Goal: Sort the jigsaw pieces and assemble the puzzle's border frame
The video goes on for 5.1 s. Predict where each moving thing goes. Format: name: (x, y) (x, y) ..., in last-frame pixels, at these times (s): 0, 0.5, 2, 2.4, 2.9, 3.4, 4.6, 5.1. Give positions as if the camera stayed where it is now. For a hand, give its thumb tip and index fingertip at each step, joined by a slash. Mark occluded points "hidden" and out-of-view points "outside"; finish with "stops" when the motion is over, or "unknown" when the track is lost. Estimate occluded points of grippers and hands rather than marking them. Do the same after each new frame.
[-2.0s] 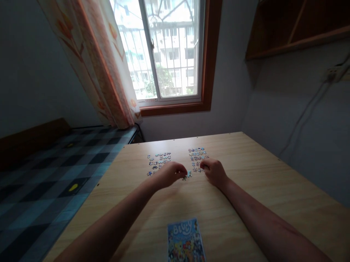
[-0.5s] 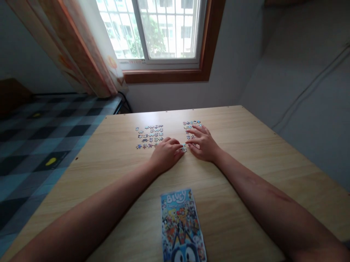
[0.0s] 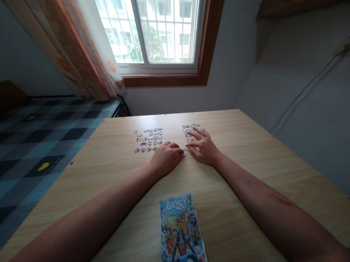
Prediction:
left hand: (184, 155)/(183, 154) (182, 155)/(184, 155) (181, 154)/(181, 154) (182, 153)/(181, 154) (181, 151)/(182, 146) (179, 148)/(175, 156) (187, 185)/(174, 187) (189, 206)/(173, 193)
right hand: (190, 148)/(186, 148) (187, 152)/(184, 152) (190, 144)/(187, 145) (196, 136)/(192, 135) (197, 135)/(194, 134) (197, 135)/(194, 136) (203, 135)/(199, 135) (197, 139)/(193, 139)

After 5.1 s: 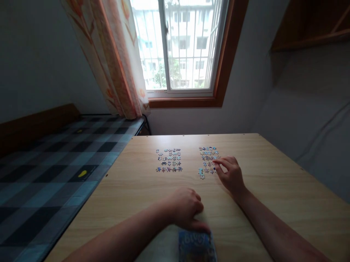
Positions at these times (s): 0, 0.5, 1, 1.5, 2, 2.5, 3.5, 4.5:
left hand: (209, 236)/(193, 218) (207, 241)/(193, 222) (210, 236)/(193, 222) (211, 234)/(194, 220) (209, 225)/(193, 220) (201, 218)/(192, 219) (200, 218)/(192, 219) (172, 158)/(172, 160)

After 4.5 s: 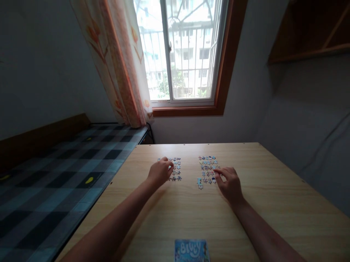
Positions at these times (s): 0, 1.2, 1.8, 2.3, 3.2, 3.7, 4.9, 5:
dark blue patterned jigsaw piece: hidden hidden (173, 154) (202, 201) (204, 202) (206, 202) (203, 195) (203, 193)
left hand: (173, 167)/(173, 170) (174, 167)/(174, 166) (176, 154)/(173, 155) (199, 202)/(204, 204) (198, 194)/(201, 196) (204, 205)/(204, 204) (200, 196)/(201, 194) (199, 194)/(201, 192)
right hand: (217, 173)/(214, 172) (216, 172)/(213, 171) (216, 172)/(212, 171) (215, 173)/(211, 172) (215, 175)/(211, 175) (210, 182)/(205, 182) (208, 186)/(204, 189) (208, 186)/(204, 189)

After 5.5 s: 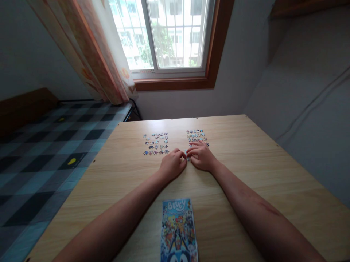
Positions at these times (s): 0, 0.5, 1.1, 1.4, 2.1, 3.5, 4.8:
multicolored jigsaw piece: (166, 151) (166, 151) (166, 151) (166, 151) (166, 151) hidden (178, 160)
left hand: (185, 161)/(185, 159) (185, 160)/(186, 160) (185, 160)/(185, 159) (184, 159)/(185, 160) (184, 159)/(185, 161) (175, 161)/(173, 160) (176, 162)/(177, 160)
right hand: (192, 157)/(187, 160) (192, 157)/(187, 160) (193, 153)/(189, 154) (194, 155)/(191, 158) (196, 152)/(192, 154) (197, 148)/(193, 149) (197, 150)/(192, 152)

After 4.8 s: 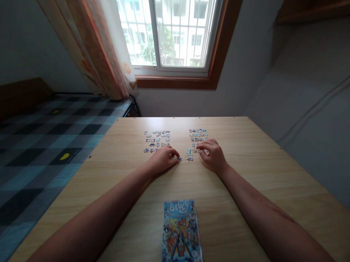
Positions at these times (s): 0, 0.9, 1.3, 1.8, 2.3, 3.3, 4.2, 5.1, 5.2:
multicolored jigsaw piece: (180, 159) (181, 160) (188, 160) (190, 161) stops
left hand: (178, 161)/(179, 159) (180, 161)/(182, 159) (187, 163)/(189, 159) (190, 162)/(191, 159) (189, 162)/(191, 160) (187, 161)/(189, 162) (185, 158)/(180, 164) (180, 164)/(179, 168) (180, 164)/(179, 169)
right hand: (200, 150)/(196, 151) (195, 155)/(191, 156) (196, 153)/(191, 154) (197, 152)/(192, 154) (197, 152)/(192, 154) (193, 153)/(189, 151) (204, 144)/(201, 149) (205, 147)/(209, 161) (205, 147)/(210, 160)

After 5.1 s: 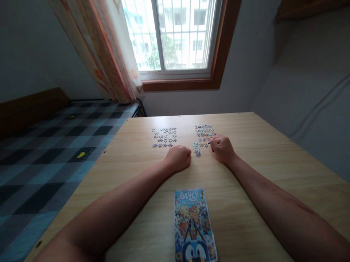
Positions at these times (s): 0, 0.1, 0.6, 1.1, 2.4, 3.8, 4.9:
blue and white jigsaw piece: (170, 132) (170, 132) (170, 132) hidden (165, 127) (194, 156) (196, 155)
left hand: (188, 157)/(187, 162) (188, 157)/(187, 162) (191, 157)/(186, 164) (171, 131)/(169, 136) (166, 127)/(162, 128) (194, 157)/(198, 156) (197, 158)/(199, 157)
right hand: (211, 139)/(216, 152) (211, 139)/(217, 152) (216, 135)/(218, 148) (216, 135)/(217, 148) (215, 134)/(216, 147) (204, 145)/(208, 155) (201, 150)/(199, 153)

